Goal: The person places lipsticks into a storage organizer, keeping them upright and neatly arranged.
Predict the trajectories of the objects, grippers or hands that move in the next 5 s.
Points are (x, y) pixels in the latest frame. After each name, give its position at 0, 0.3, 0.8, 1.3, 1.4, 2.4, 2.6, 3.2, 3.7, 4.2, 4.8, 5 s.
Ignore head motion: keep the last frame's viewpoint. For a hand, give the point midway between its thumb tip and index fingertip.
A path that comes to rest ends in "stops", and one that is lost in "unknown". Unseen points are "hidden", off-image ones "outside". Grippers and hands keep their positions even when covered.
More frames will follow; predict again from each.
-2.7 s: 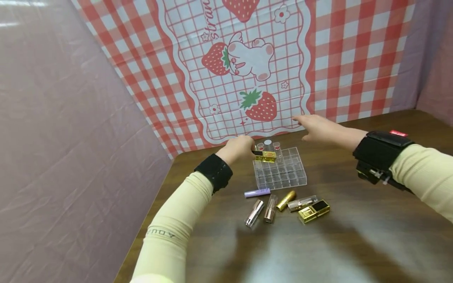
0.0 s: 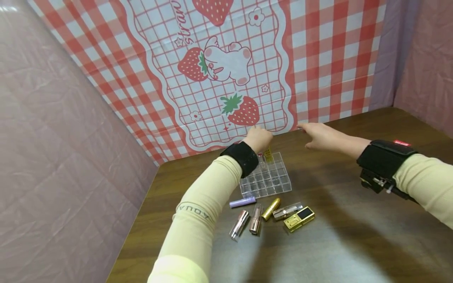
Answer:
silver lipstick with clear cap: (287, 211) (287, 211) (287, 211) (287, 211) (287, 211) (287, 211) (287, 211) (287, 211) (287, 211) (287, 210) (289, 200) (294, 189)
left hand: (271, 142) (271, 144) (272, 144) (269, 147) (267, 147) (224, 151) (220, 164) (218, 197) (224, 206) stops
right hand: (304, 138) (304, 138) (303, 140) (307, 140) (309, 140) (304, 157) (299, 167) (298, 194) (297, 203) (297, 209) (300, 199) (305, 187)

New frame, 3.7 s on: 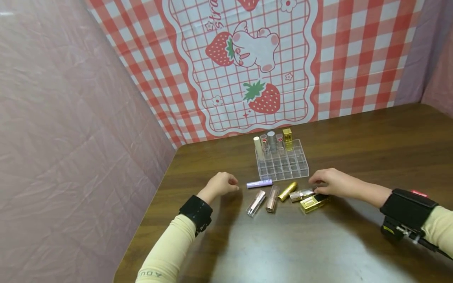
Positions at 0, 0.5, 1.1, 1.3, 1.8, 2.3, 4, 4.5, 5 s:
silver lipstick with clear cap: (304, 194) (304, 193) (307, 184) (313, 173) (323, 139) (328, 116) hidden hidden hidden
left hand: (242, 186) (243, 187) (241, 187) (240, 186) (240, 182) stops
right hand: (314, 187) (314, 193) (318, 183) (324, 172) (336, 137) (342, 112) unknown

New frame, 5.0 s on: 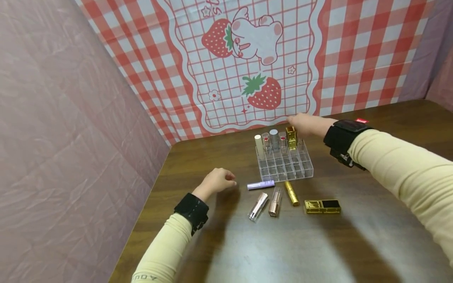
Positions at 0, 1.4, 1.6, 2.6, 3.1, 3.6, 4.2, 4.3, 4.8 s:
square gold and black lipstick: (322, 207) (322, 207) (322, 207) (322, 207) (322, 207) (322, 206) (323, 200) (324, 190) (323, 132)
left hand: (240, 181) (241, 181) (243, 183) (242, 189) (243, 191) (243, 192) (245, 193) (245, 193) (250, 192)

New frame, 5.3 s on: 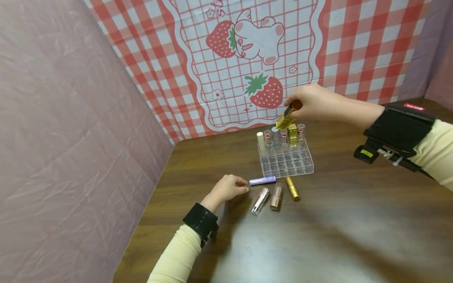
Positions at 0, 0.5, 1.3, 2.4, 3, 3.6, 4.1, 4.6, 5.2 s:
square gold and black lipstick: (287, 117) (265, 130) (261, 147) (263, 151) (262, 154) (264, 152) stops
right hand: (292, 111) (265, 124) (265, 142) (263, 145) (264, 146) (264, 147) (276, 124) (317, 114) (323, 118)

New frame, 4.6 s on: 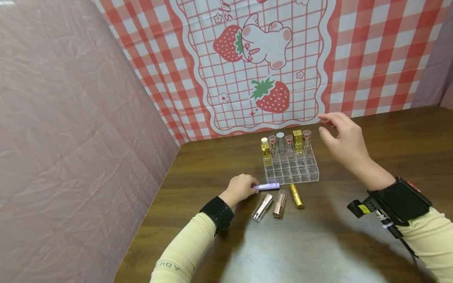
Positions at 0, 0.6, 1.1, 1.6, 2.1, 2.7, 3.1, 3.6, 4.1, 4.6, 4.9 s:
slim purple lipstick: (266, 186) (263, 184) (258, 165) (261, 145) (265, 135) (273, 144) (277, 150) (277, 155) stops
left hand: (262, 188) (259, 185) (252, 168) (254, 145) (262, 129) (275, 135) (280, 142) (280, 147) (279, 151) (276, 136) (258, 120)
right hand: (323, 122) (329, 125) (329, 124) (333, 126) (338, 130) (340, 136) (346, 143) (345, 147) stops

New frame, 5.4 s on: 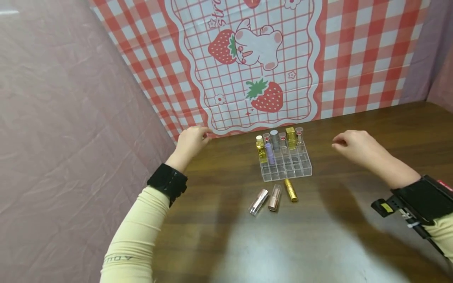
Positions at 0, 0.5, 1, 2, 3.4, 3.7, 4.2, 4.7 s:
silver lipstick with clear cap: (259, 202) (259, 202) (259, 202) (261, 202) (251, 185) (248, 175) (254, 162) (270, 143)
left hand: (217, 135) (217, 172) (242, 190) (260, 209) (247, 190) (245, 179) (249, 164) (269, 139)
right hand: (335, 145) (336, 150) (338, 152) (338, 156) stops

